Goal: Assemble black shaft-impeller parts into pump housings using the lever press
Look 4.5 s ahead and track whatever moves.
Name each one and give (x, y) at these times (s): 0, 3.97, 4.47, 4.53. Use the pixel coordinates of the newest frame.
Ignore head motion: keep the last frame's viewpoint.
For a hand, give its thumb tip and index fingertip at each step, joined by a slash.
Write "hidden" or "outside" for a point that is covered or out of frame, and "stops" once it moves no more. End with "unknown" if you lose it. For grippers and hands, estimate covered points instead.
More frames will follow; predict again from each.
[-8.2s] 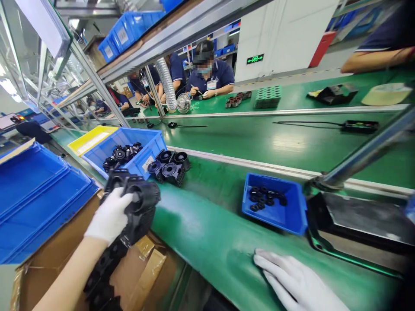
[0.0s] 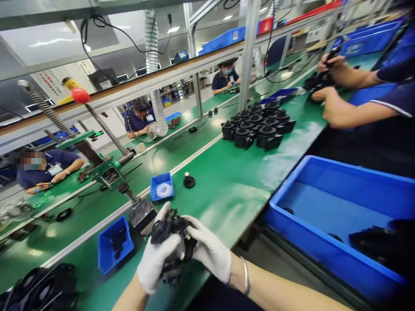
left hand: (182, 222)/(173, 200) outside unknown

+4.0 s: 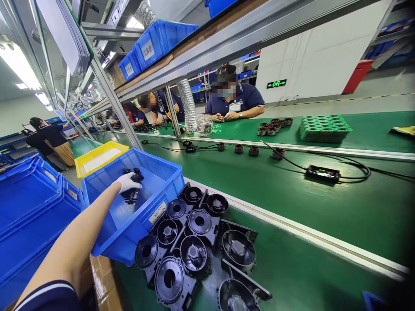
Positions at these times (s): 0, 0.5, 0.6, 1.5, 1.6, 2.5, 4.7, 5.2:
bunch of black shaft-impeller parts: (132, 187) (81, 174) (72, 178) hidden hidden hidden hidden hidden
left hand: (141, 179)/(138, 178) (73, 164)/(79, 168) (61, 165)/(69, 168) unknown

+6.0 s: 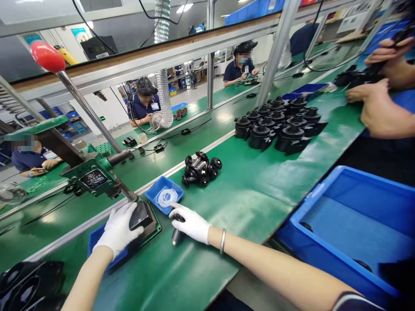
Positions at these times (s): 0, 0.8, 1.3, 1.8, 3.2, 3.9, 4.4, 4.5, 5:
black shaft-impeller part: (178, 229) (175, 226) (176, 226) (174, 225) (153, 245) (153, 242) (150, 246) (150, 246) (153, 249)
left hand: (139, 225)/(137, 204) (145, 222)/(141, 198) (108, 218)/(100, 205) (93, 243)/(91, 229) (155, 252)/(156, 241) (151, 250)/(153, 240) (148, 249)/(152, 243) (148, 249)/(152, 243) (150, 255)/(153, 244)
right hand: (174, 224)/(169, 219) (170, 222)/(166, 215) (172, 219)/(168, 215) (168, 218)/(167, 215) (158, 232)/(151, 231) (164, 224)/(159, 222) (156, 237)/(152, 228) (155, 238)/(152, 228) (157, 252)/(156, 236)

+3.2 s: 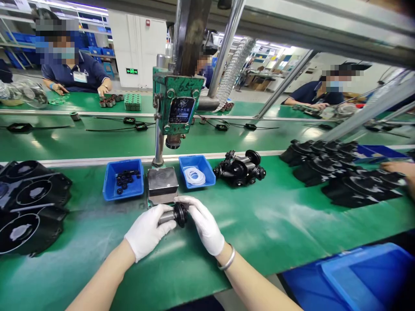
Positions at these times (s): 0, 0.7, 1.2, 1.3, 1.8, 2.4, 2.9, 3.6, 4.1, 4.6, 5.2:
black shaft-impeller part: (175, 215) (172, 211) (171, 214) (171, 214) (173, 218) (175, 222) (163, 216) (172, 207) (188, 189) (191, 191) (194, 186)
small black cap: hidden hidden hidden hidden hidden hidden hidden (126, 171) (175, 207) (183, 212) (192, 218)
left hand: (173, 222)/(174, 211) (170, 218)/(171, 209) (169, 216)/(171, 211) (170, 216)/(171, 211) (169, 222)/(172, 213) (169, 228)/(172, 221) (134, 207)/(128, 217) (142, 176)/(137, 172) (180, 208)/(174, 201) (200, 215)/(193, 213) (194, 218)/(190, 221)
right hand: (190, 206)/(179, 201) (204, 203)/(193, 197) (185, 210)/(177, 198) (184, 210)/(177, 198) (179, 223)/(180, 208) (185, 230)/(184, 221) (179, 224)/(177, 215) (181, 212)/(185, 203) (193, 197)/(200, 189) (196, 203)/(201, 193) (198, 197)/(203, 188)

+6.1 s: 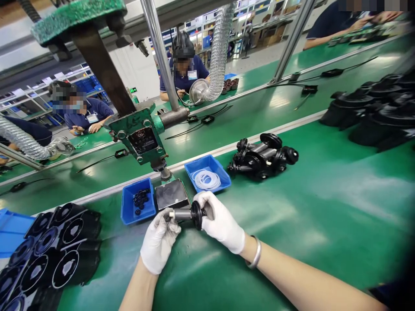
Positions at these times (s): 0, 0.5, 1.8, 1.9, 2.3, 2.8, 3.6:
black shaft-impeller part: (189, 214) (186, 218) (185, 222) (186, 221) (186, 220) (184, 225) (196, 271)
small black cap: (168, 217) (166, 219) (168, 223) (168, 222) (168, 220) (165, 225) (169, 274)
black pump housing: (73, 266) (73, 266) (73, 266) (73, 266) (66, 272) (129, 275) (146, 279)
left hand: (166, 221)/(167, 210) (166, 218)/(167, 213) (176, 236)/(163, 206) (175, 239)/(163, 204) (68, 281)/(66, 265) (135, 271)/(129, 260) (116, 265)/(128, 255)
right hand: (201, 220)/(201, 208) (204, 227)/(201, 217) (194, 225)/(197, 219) (193, 224)/(196, 217) (190, 223)/(196, 212) (190, 230)/(197, 214) (207, 273)/(214, 258)

